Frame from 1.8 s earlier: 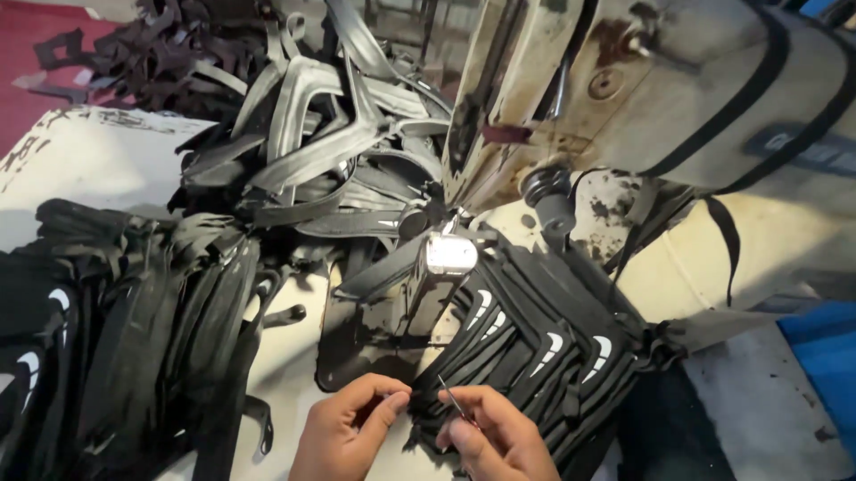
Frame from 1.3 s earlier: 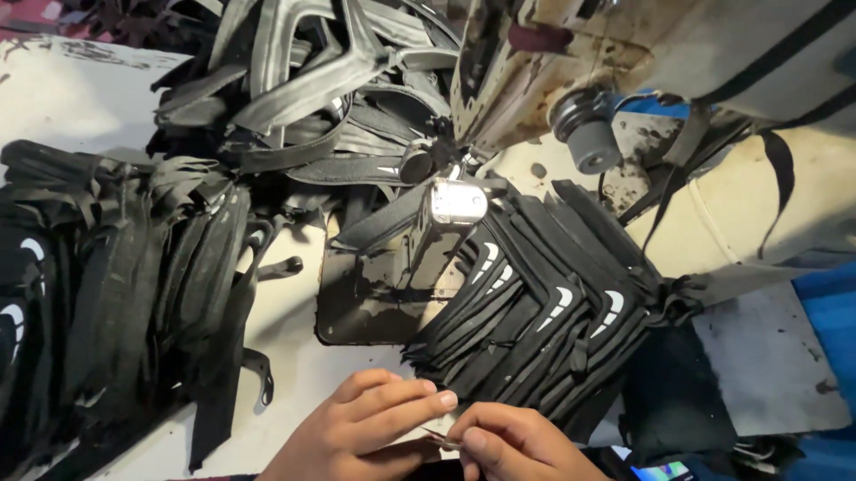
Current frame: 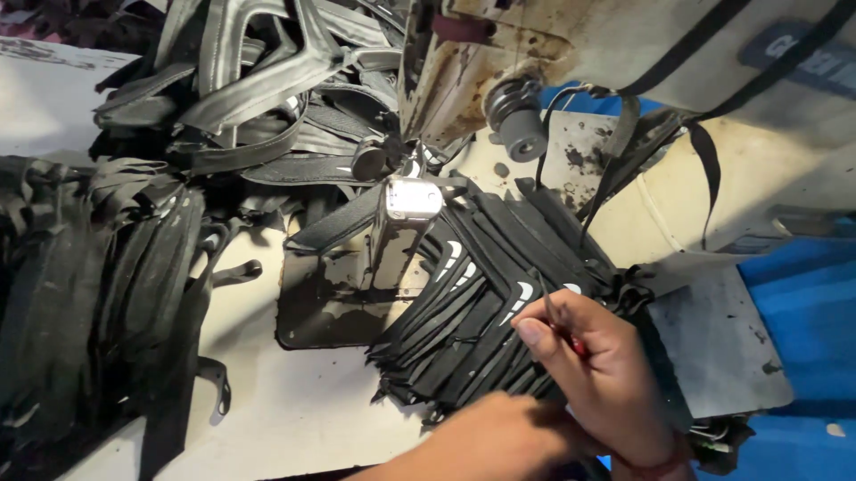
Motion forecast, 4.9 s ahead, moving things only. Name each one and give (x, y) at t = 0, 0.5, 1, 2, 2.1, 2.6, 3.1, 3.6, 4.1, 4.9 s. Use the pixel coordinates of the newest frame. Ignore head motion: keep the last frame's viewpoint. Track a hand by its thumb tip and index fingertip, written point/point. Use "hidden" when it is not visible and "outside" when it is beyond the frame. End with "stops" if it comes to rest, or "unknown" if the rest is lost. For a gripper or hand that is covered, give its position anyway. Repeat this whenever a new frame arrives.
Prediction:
red thread snips: (568, 334) (474, 357) (459, 294) (499, 226) (483, 214) (455, 200) (453, 197) (450, 198) (458, 196) (421, 310)
left hand: (553, 473)/(595, 460) (430, 331)/(434, 305) (379, 174)/(391, 172) (376, 168)/(385, 161) (376, 171)/(386, 163) (380, 174)/(387, 164) (383, 173)/(388, 161) (384, 180)/(391, 169) (384, 173)/(394, 163) (378, 201)/(351, 159)
right hand: (526, 332)/(517, 333) (454, 351)/(454, 343) (423, 293)/(414, 292) (462, 201)/(435, 189) (446, 190)/(422, 176) (410, 191)/(401, 174) (404, 190)/(402, 172) (393, 184)/(391, 178) (400, 191)/(405, 162) (390, 333)/(390, 337)

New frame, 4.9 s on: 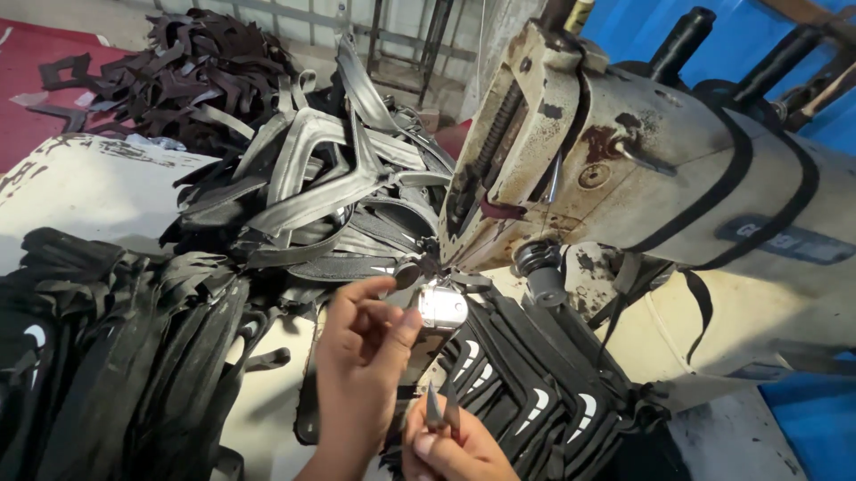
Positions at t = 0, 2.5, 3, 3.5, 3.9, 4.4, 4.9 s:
red thread snips: (444, 417) hidden (672, 464) stops
stack of black V-shaped straps with white logos: (538, 387) (538, 387) (538, 387) (560, 386) (555, 391) (571, 392) (529, 396)
right hand: (416, 437)/(415, 441) (649, 436)/(658, 421) (624, 435)/(616, 402) (587, 423)/(613, 384) (582, 432)/(606, 394) (575, 433)/(610, 371) outside/(577, 438)

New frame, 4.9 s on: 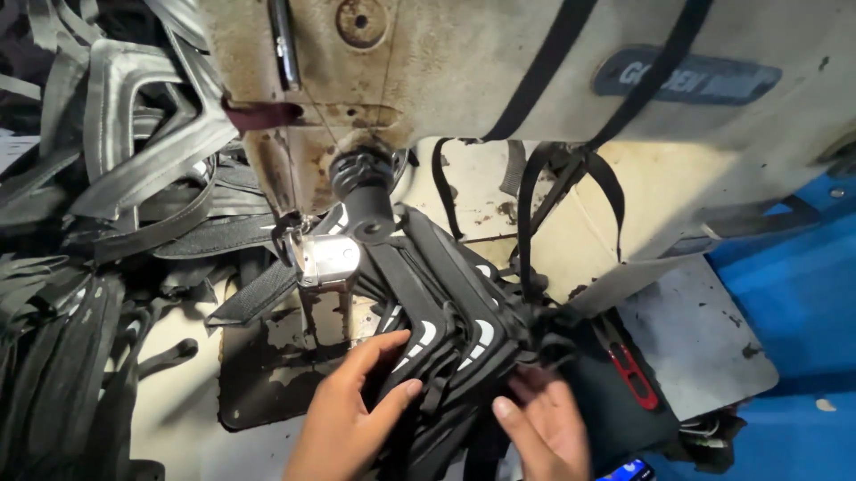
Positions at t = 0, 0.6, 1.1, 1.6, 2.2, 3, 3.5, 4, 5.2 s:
stack of black V-shaped straps with white logos: (448, 341) (399, 297) stops
black V-shaped strap with white logo: hidden (419, 408) (308, 368) (301, 365) (294, 365) (274, 266) (285, 266) (285, 266) (282, 259)
left hand: (410, 394)/(408, 338) (385, 461)/(380, 420) (296, 354)/(271, 281) (286, 313)/(267, 249) (293, 399)/(289, 333) (263, 283)/(281, 252) (284, 294)/(276, 295) (279, 280)/(287, 276) (290, 294)/(284, 273)
right hand: (502, 415)/(517, 367) (446, 410)/(454, 347) (329, 354)/(318, 298) (304, 320)/(287, 274) (294, 363)/(279, 271) (325, 325)/(300, 272) (331, 316)/(308, 254) (668, 255)/(709, 223) (299, 323)/(291, 269)

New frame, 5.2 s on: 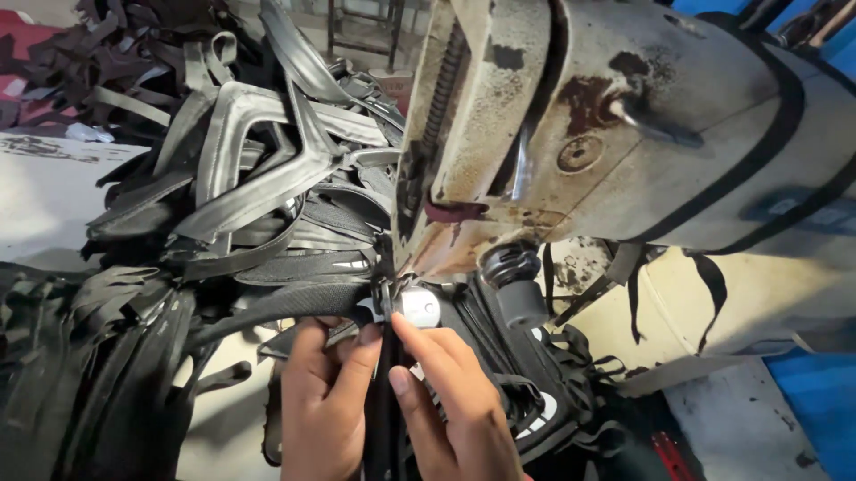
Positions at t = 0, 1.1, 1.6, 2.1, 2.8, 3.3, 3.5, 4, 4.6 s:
black V-shaped strap with white logo: (374, 309) (369, 224) (366, 206) (366, 206) (366, 206) hidden hidden hidden hidden
black V-shaped strap with white logo: hidden hidden (396, 407) (392, 408) (384, 447) (373, 357) (370, 319) (374, 319) (373, 311)
left hand: (373, 343)/(367, 319) (369, 323)/(366, 273) (391, 414)/(397, 359) (378, 366)/(362, 306) (371, 467)/(363, 389) (354, 374)/(368, 303) (352, 329)/(373, 290) (364, 352)/(350, 332) (361, 338)/(354, 307)
right hand: (398, 384)/(393, 326) (454, 374)/(447, 324) (379, 433)/(405, 436) (404, 377)/(393, 343) (395, 392)/(391, 331) (392, 395)/(389, 332) (408, 372)/(392, 330) (431, 374)/(407, 309) (759, 356)/(810, 341)

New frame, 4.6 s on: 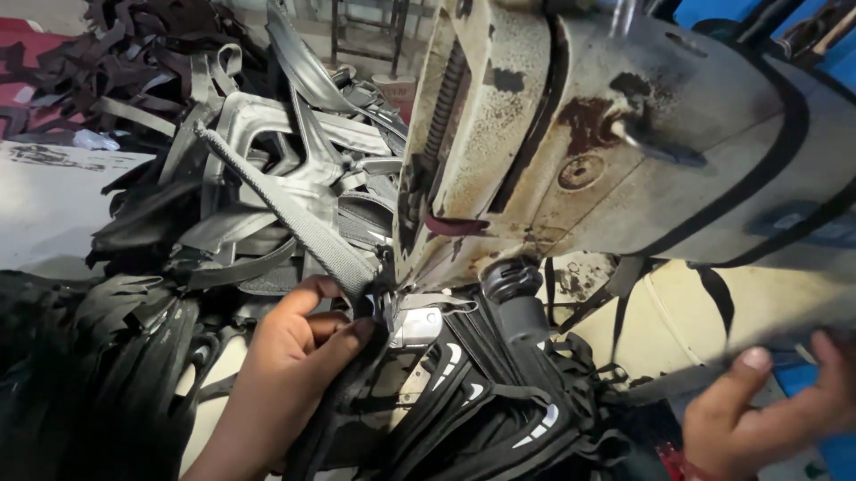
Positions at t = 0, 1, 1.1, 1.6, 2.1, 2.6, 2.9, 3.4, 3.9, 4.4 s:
black V-shaped strap with white logo: (374, 307) (385, 309) (384, 313) (369, 297) (348, 251) (354, 218) (340, 216) stops
black V-shaped strap with white logo: hidden hidden hidden hidden hidden hidden (451, 423) (483, 439) (390, 427) (391, 421)
left hand: (363, 335)/(356, 304) (379, 343)/(373, 318) (378, 342)/(368, 322) (381, 470)/(367, 403) (367, 397)/(349, 337) (350, 310)/(376, 304) (437, 448)/(437, 406) outside/(434, 471) (373, 393)/(360, 329) (375, 360)/(369, 298)
right hand: (760, 355)/(811, 340) (422, 424)/(423, 349) (402, 398)/(401, 326) (399, 398)/(388, 335) (399, 396)/(388, 342) (369, 460)/(368, 407) (448, 437)/(442, 394) (496, 458)/(491, 378) (414, 415)/(409, 361) (405, 377)/(392, 328)

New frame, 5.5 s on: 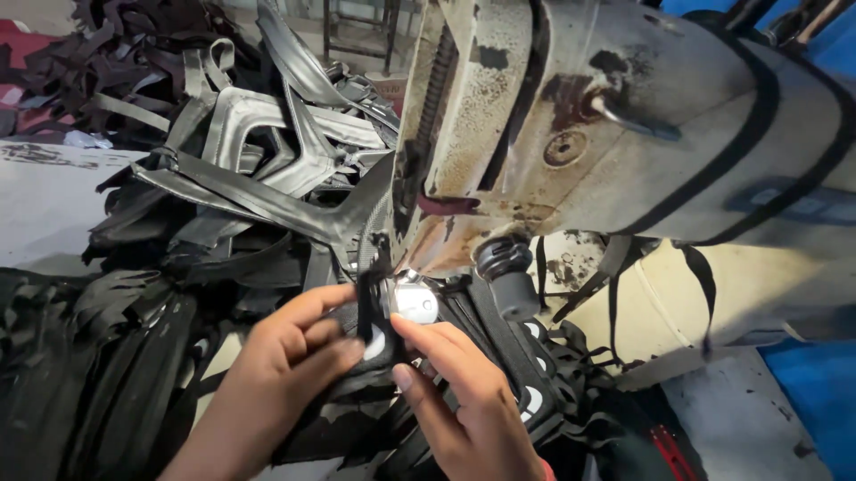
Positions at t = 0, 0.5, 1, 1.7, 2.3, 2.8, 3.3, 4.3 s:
black V-shaped strap with white logo: (376, 347) (371, 318) (369, 308) (370, 323) (384, 311) (373, 306) (366, 250) (378, 188)
left hand: (356, 358)/(373, 301) (357, 347)/(357, 336) (364, 341)/(349, 325) (361, 348)/(359, 331) (386, 347)/(367, 292) (371, 353)/(370, 334) (386, 422)/(365, 363) (437, 423)/(434, 368)
right hand: (403, 381)/(392, 328) (413, 375)/(399, 310) (453, 407)/(453, 366) (717, 364)/(765, 348) (469, 420)/(476, 365) (400, 399)/(389, 337) (407, 393)/(396, 340) (445, 422)/(469, 409)

